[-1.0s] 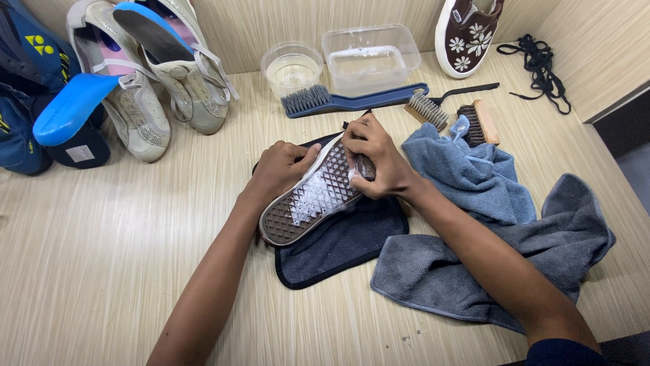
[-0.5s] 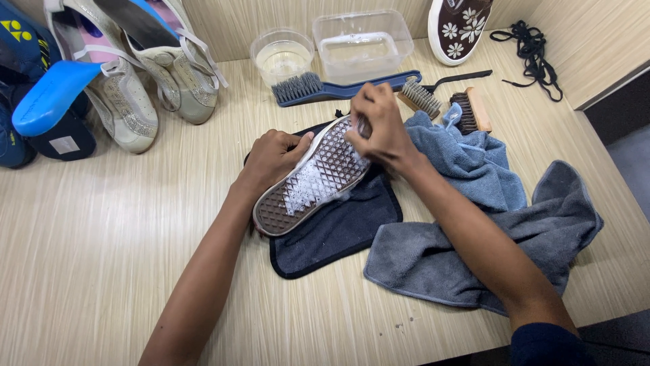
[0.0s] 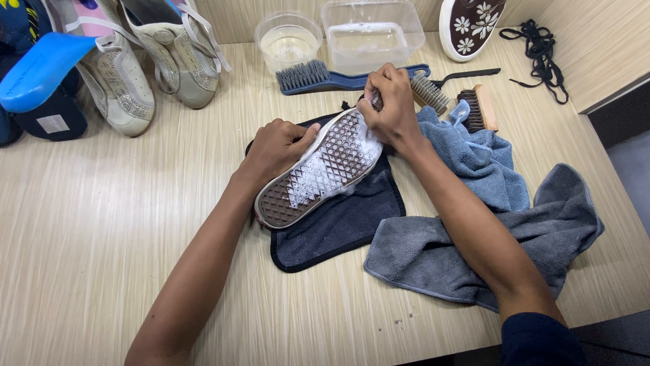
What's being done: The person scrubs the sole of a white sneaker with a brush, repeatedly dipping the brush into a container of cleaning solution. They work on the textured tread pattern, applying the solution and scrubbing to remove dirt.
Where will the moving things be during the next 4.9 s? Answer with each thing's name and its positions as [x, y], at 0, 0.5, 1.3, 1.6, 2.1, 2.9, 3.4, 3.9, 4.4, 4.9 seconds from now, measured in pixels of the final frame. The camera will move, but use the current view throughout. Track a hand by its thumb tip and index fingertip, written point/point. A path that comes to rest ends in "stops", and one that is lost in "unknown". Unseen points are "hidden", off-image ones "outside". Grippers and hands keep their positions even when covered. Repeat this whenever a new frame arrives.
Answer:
sneaker with brown waffle sole: [320, 169] [316, 179] [316, 182] [316, 183] [321, 176] [321, 182] [321, 179] [328, 170] [325, 176] [320, 180]
small dark scrubbing brush: [377, 101] [361, 136] [359, 135] [352, 142] [362, 112] [364, 123] [345, 125] [371, 98] [362, 112] [356, 132]
right hand: [360, 115]/[368, 108] [346, 143]/[356, 129] [344, 142]/[356, 131] [337, 148]/[349, 136] [342, 129]/[356, 120] [349, 131]/[361, 124] [333, 128]/[348, 124] [348, 114]/[365, 113] [347, 122]/[361, 119] [343, 132]/[357, 127]

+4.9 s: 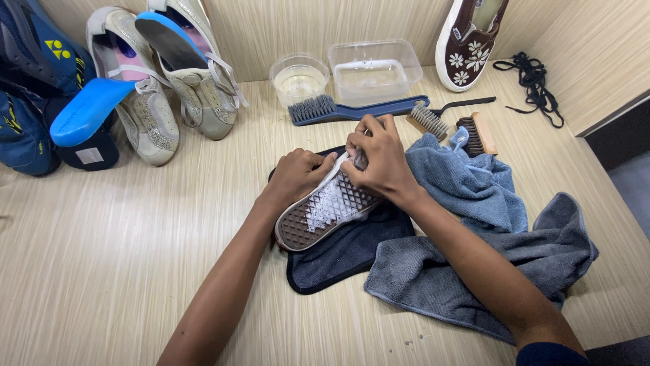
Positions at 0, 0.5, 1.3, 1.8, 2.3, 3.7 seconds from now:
small dark scrubbing brush: [362, 157] [367, 137] [360, 148] [375, 130] [366, 140] [362, 140]
right hand: [349, 156]/[362, 151] [351, 151]/[363, 145] [348, 156]/[359, 152] [360, 141]/[370, 139] [353, 146]/[364, 144] [350, 142]/[364, 140]

